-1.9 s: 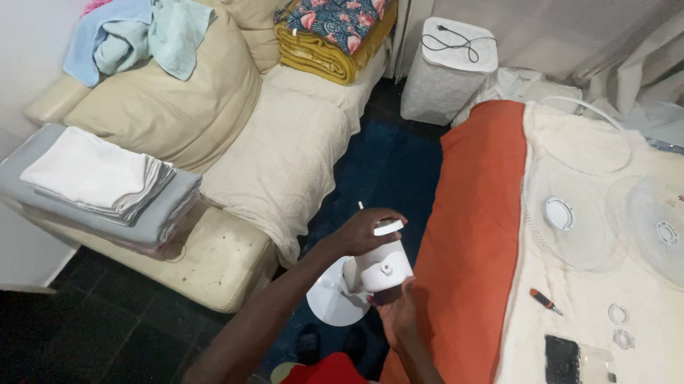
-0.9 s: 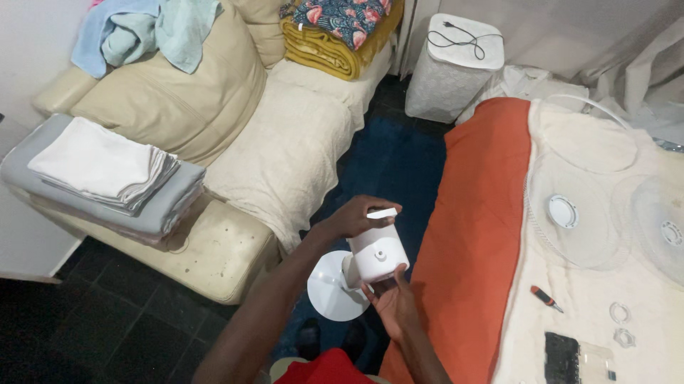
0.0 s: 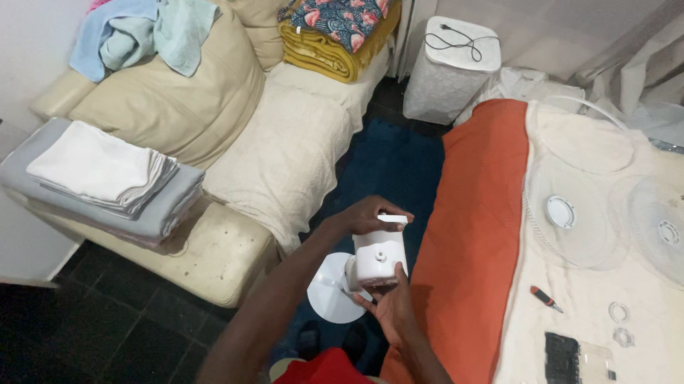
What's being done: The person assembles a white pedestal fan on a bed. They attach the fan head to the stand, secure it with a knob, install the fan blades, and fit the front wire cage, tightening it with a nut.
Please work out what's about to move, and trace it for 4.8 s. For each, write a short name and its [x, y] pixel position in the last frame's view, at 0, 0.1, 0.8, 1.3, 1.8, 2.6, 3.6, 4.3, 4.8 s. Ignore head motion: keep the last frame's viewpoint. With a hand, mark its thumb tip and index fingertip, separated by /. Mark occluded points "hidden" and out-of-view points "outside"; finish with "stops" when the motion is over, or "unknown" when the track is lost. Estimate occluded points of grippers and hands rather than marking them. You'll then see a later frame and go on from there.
white pedestal fan stand with motor head: [375, 257] [378, 258] [376, 256] [372, 265] [369, 270] stops
left hand: [403, 231]/[411, 220] [404, 229]/[411, 218] [399, 228]/[407, 216] [392, 241]/[401, 218] [418, 264]/[427, 235] [409, 340]/[421, 319] [414, 319]/[419, 302] [430, 257]/[420, 249] [462, 221]/[448, 215]
right hand: [401, 265]/[383, 264] [405, 265]/[385, 262] [412, 267]/[387, 264] [401, 305]/[382, 307] [411, 335]/[397, 335] outside outside outside outside

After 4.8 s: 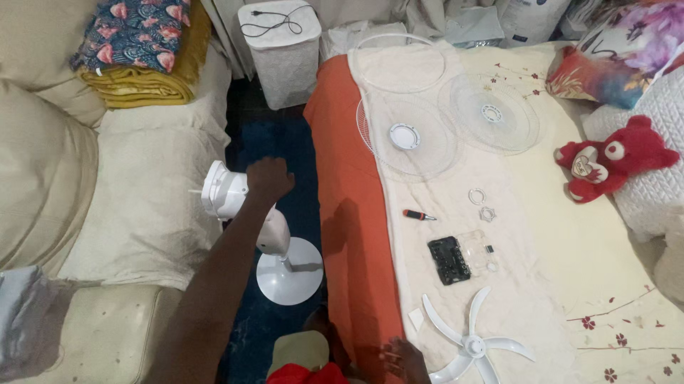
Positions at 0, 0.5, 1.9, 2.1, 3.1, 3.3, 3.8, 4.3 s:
white pedestal fan stand with motor head: [262, 219] [262, 219] [262, 219] [262, 219] [231, 199] [234, 199] [251, 190] [259, 184]
left hand: [290, 174]/[279, 175] [278, 176]/[268, 177] [303, 171]/[295, 174] [311, 202]/[307, 200] [220, 210]/[221, 183] [228, 211]/[231, 185] [247, 203]/[245, 185] [258, 203]/[251, 175]
right hand: [395, 331]/[387, 334] [391, 327]/[384, 328] [366, 305]/[360, 307] [351, 294]/[340, 296] [200, 183]/[241, 156] [209, 185]/[243, 160] [232, 176]/[258, 150] [255, 173]/[276, 154]

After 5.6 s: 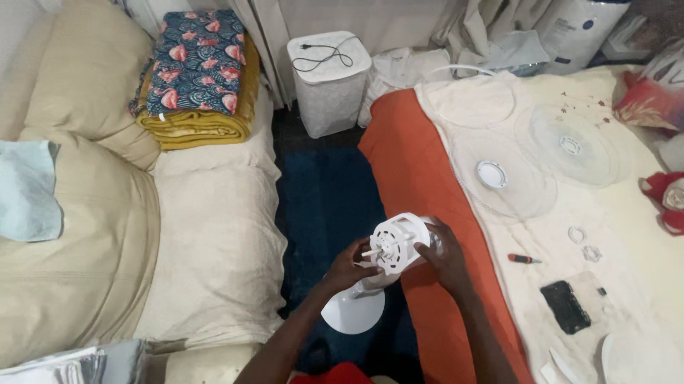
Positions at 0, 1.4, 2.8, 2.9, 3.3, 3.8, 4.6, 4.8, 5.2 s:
white pedestal fan stand with motor head: [393, 252] [398, 256] [391, 270] [386, 276] stops
white five-blade fan propeller: [588, 371] [588, 371] [588, 371] [588, 371] [588, 371] [588, 371] outside outside outside
left hand: [381, 271]/[370, 238] [383, 271]/[380, 255] [389, 309]/[360, 280] [392, 321]/[366, 294] outside/[419, 377] outside outside outside outside
right hand: [416, 245]/[425, 222] [373, 268]/[379, 250] [403, 357]/[402, 334] [417, 377]/[410, 362] outside outside outside outside outside

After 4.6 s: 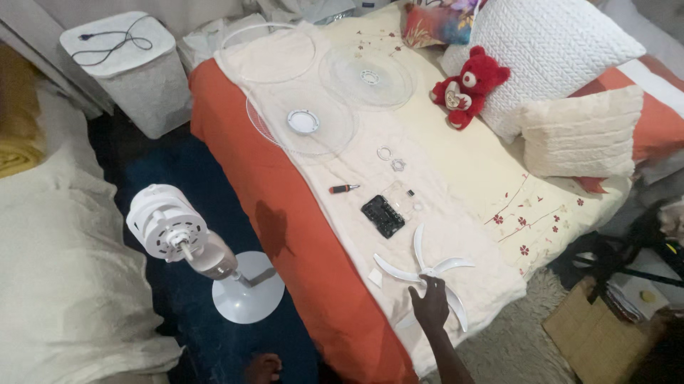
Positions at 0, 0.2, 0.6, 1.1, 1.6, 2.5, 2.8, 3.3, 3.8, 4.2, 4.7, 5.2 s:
white five-blade fan propeller: [429, 277] [425, 278] [422, 279] [379, 276] [335, 278] [320, 291] [317, 290] [339, 278] [374, 271] [399, 277] [396, 276] [386, 234]
small white blade cap: hidden hidden hidden hidden hidden [384, 278] [401, 288] [403, 291] [405, 294] [407, 296] hidden hidden
left hand: [283, 338]/[286, 340] [300, 332]/[301, 334] [303, 334]/[302, 337] [321, 298]/[327, 298] [335, 303]/[320, 289] [323, 311]/[322, 300] [320, 311]/[314, 297] [342, 300]/[332, 285] [363, 292]/[355, 286] [352, 280]/[344, 275] [344, 223]/[344, 225] [351, 145]/[354, 150]
right hand: [409, 289]/[422, 275] [415, 283]/[427, 259] [417, 285]/[420, 264] [377, 278]/[385, 261] [330, 288]/[333, 266] [371, 276]/[373, 271] [391, 284]/[396, 280] [395, 276]/[383, 280] [400, 284]/[390, 289] [418, 283]/[410, 286] [415, 253]/[417, 252] [385, 212]/[389, 206]

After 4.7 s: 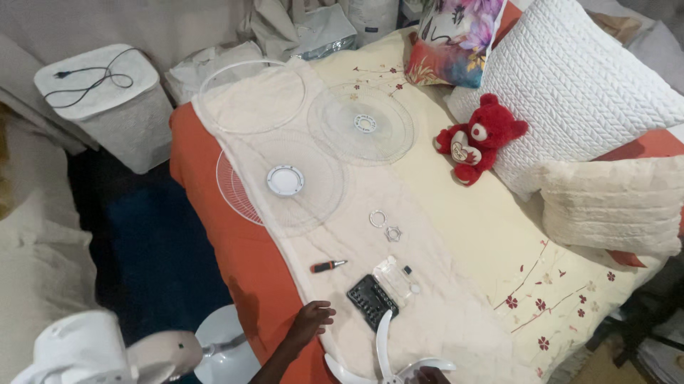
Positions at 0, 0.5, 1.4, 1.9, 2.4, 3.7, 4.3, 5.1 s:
white five-blade fan propeller: [389, 375] [359, 324] stops
white wire rear fan grille with open hub: [364, 124] [364, 124] [361, 115] [361, 121] [299, 178] [107, 361] [115, 357] [100, 353]
white plastic ring: [377, 219] [377, 219] [375, 225] [378, 244] [416, 262] [259, 337] [265, 332] [248, 319]
white star-shaped lock nut: [392, 233] [392, 233] [393, 224] [399, 245] [408, 272] [265, 347] [270, 341] [254, 327]
left hand: [329, 309]/[330, 305] [342, 209]/[347, 210] [359, 153]/[352, 151] [304, 181]/[314, 171] [216, 269]/[245, 246] outside outside outside
right hand: [412, 349]/[415, 346] [379, 293]/[383, 285] [377, 230]/[372, 216] [376, 244]/[375, 231] [410, 252]/[401, 244] [253, 337]/[245, 339] [260, 322]/[253, 331] [249, 318]/[239, 322]

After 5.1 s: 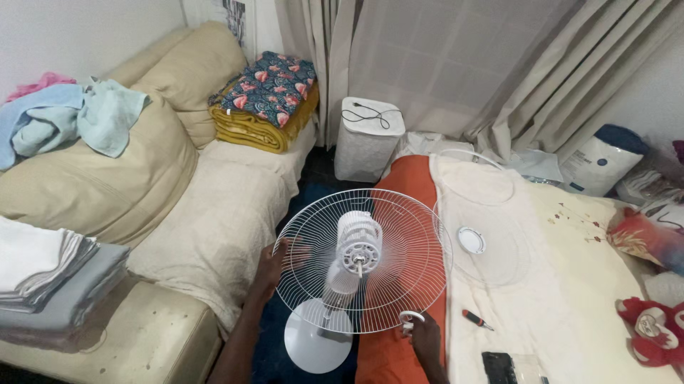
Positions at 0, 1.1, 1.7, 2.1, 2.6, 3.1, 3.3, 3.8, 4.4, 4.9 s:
white plastic ring: [411, 317] [409, 311] [410, 320] [372, 303] [359, 266] [363, 256] stops
white star-shaped lock nut: [407, 326] [405, 322] [404, 327] [371, 328] [365, 303] [365, 292] [364, 292] [363, 288] [387, 297] [380, 299]
left hand: [285, 237]/[301, 241] [290, 237]/[296, 239] [341, 288]/[339, 278] [364, 301]/[364, 297] [351, 268]/[350, 261] [354, 257]/[351, 251] [354, 258]/[350, 254] [350, 255]/[353, 266] [349, 252]/[362, 267] [354, 248]/[365, 264]
right hand: [417, 316]/[405, 313] [415, 312]/[405, 310] [416, 320]/[414, 313] [375, 307]/[376, 307] [370, 285]/[368, 281] [370, 274]/[371, 262] [369, 271]/[370, 259] [367, 269]/[371, 255] [408, 285]/[387, 279] [388, 291]/[381, 279]

